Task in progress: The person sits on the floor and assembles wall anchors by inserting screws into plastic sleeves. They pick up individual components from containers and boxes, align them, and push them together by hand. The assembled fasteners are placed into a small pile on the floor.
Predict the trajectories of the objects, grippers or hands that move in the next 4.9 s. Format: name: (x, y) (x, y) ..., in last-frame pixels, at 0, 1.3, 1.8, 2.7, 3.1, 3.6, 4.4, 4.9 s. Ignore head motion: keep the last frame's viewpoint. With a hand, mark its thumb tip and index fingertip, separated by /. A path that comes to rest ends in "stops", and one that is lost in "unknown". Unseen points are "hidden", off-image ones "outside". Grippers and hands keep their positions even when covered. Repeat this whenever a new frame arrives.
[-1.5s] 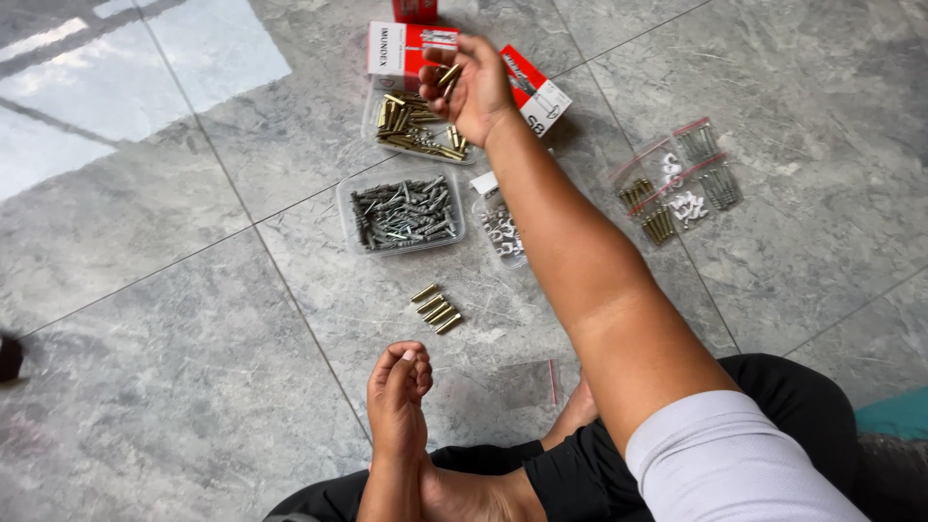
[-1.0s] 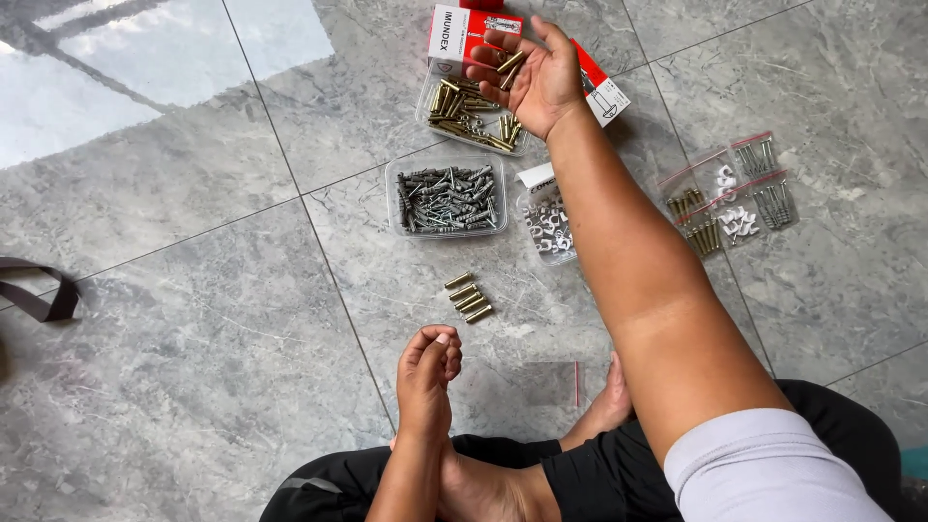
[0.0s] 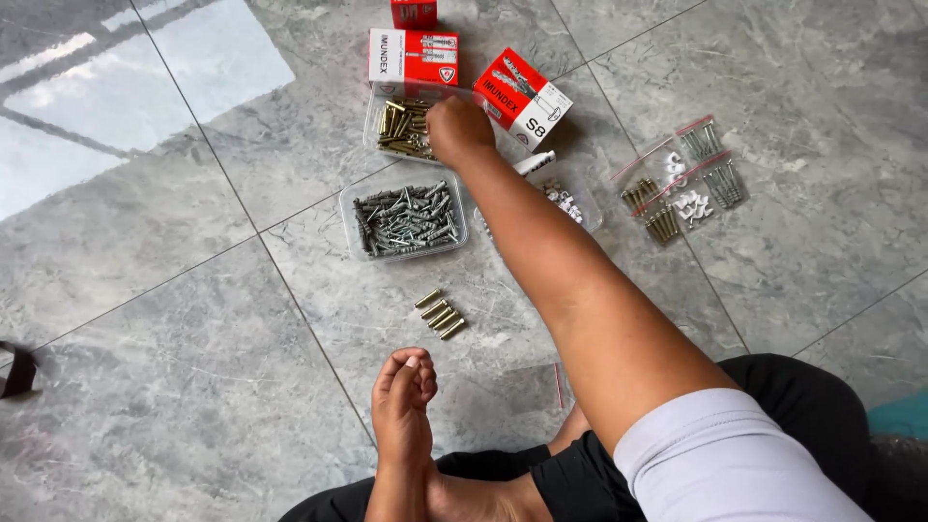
left hand: (415, 357)/(424, 354) (544, 442)/(547, 437) (518, 418)/(520, 442) (520, 419)/(539, 402) (559, 440)/(557, 414) (550, 424)/(552, 429) (519, 416)/(520, 433) (550, 424)/(543, 450)
right hand: (446, 131)/(440, 138) (588, 465)/(563, 457) (551, 422)/(528, 408) (535, 404)/(513, 380) (547, 408)/(517, 382) (557, 426)/(524, 407) (538, 406)/(538, 393) (546, 413)/(536, 411)

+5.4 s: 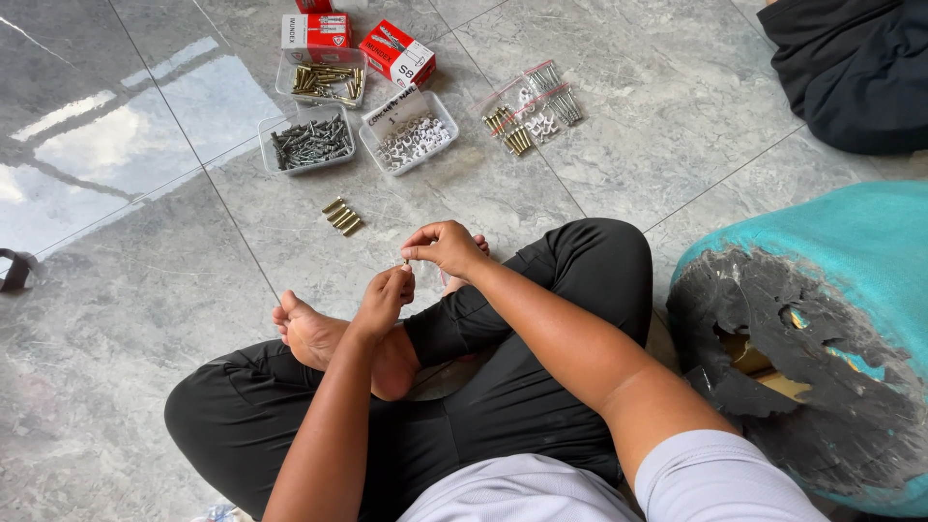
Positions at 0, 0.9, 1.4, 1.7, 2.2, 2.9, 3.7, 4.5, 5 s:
left hand: (407, 265)/(403, 289) (397, 254)/(397, 280) (391, 254)/(387, 278) (389, 253)/(386, 277) (387, 257)/(387, 274) (387, 253)/(387, 275) (387, 251)/(382, 275) (400, 263)/(395, 283) (417, 278)/(407, 295)
right hand: (402, 254)/(402, 245) (401, 268)/(399, 259) (424, 244)/(406, 240) (415, 238)/(409, 233) (409, 241)/(401, 245) (400, 257)/(401, 248) (405, 255)/(401, 247) (402, 276)/(402, 272) (414, 264)/(411, 266)

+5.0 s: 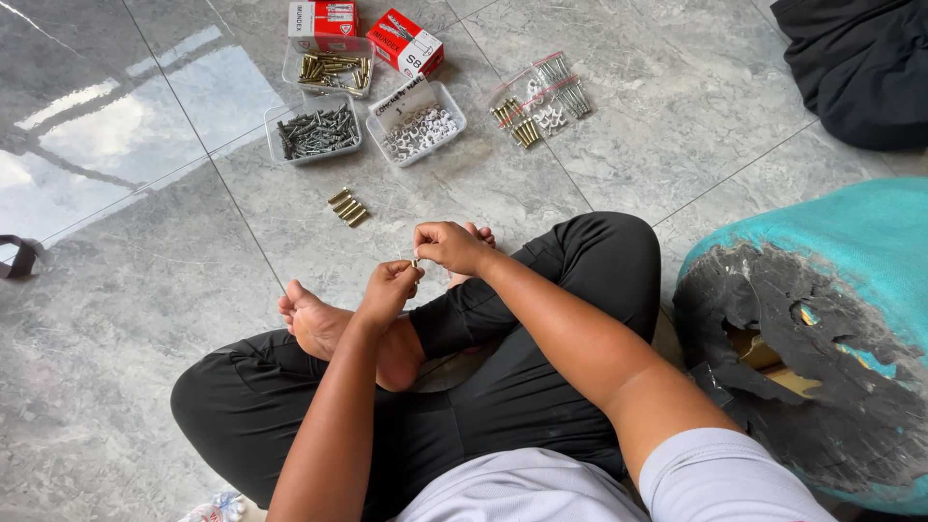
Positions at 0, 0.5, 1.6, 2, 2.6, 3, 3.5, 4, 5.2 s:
left hand: (423, 270)/(413, 287) (424, 280)/(420, 294) (429, 273)/(409, 290) (396, 258)/(398, 271) (403, 248)/(400, 275) (402, 250)/(410, 272) (404, 244)/(415, 254) (404, 254)/(412, 269) (406, 253)/(410, 266)
right hand: (420, 256)/(417, 258) (421, 262)/(423, 261) (432, 266)/(434, 268) (432, 240)/(426, 246) (425, 250)/(426, 260) (420, 259)/(417, 259) (424, 248)/(421, 249) (425, 257)/(410, 255) (417, 268)/(411, 254)

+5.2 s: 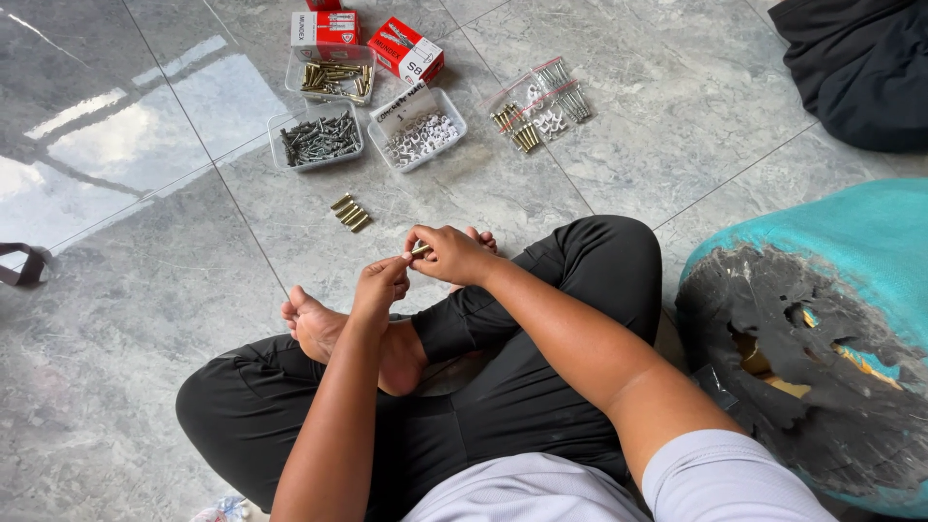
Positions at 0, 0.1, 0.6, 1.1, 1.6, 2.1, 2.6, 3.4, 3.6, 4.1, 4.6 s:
left hand: (408, 258)/(411, 270) (409, 257)/(411, 271) (394, 267)/(402, 238) (394, 268)/(408, 249) (405, 257)/(416, 244) (407, 266)/(415, 248) (409, 253)/(404, 249) stops
right hand: (418, 272)/(412, 258) (416, 266)/(412, 256) (416, 263)/(414, 253) (412, 260)/(413, 249) (412, 259)/(413, 249) stops

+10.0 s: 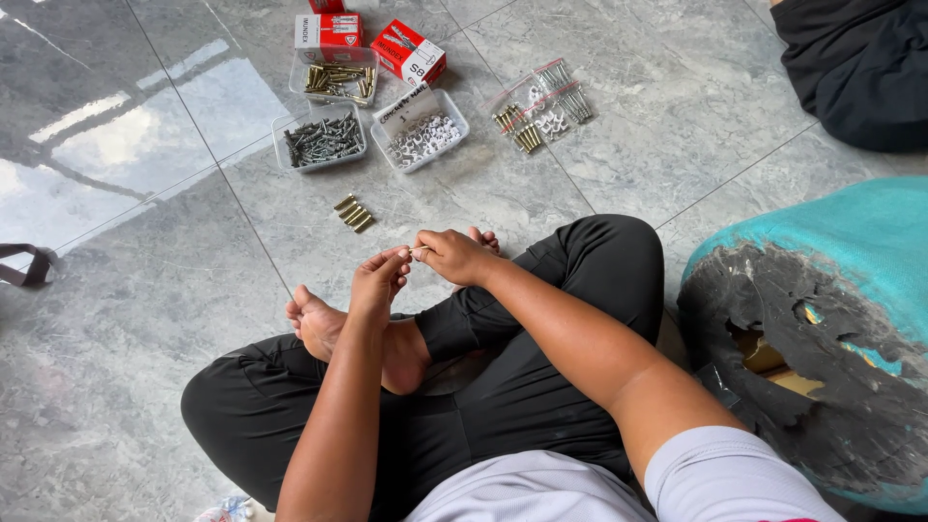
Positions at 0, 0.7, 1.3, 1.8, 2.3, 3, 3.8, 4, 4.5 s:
brass sleeve anchor bolt: (410, 254) (415, 255) (409, 257) (322, 214) (321, 216) (321, 215) (319, 211) hidden hidden
left hand: (409, 251)/(408, 248) (409, 249)/(409, 251) (408, 248)/(406, 244) (328, 224)/(322, 212) (326, 221)/(326, 217) (324, 225)/(322, 215) (323, 117)/(322, 114) (329, 85)/(334, 92) (353, 86)/(343, 84)
right hand: (415, 253)/(421, 256) (425, 262)/(425, 255) (418, 268)/(416, 255) (423, 250)/(423, 244) (417, 257)/(416, 252) (406, 253)/(403, 249) (403, 260)/(406, 257) (406, 253)/(411, 256) (402, 246)/(405, 249)

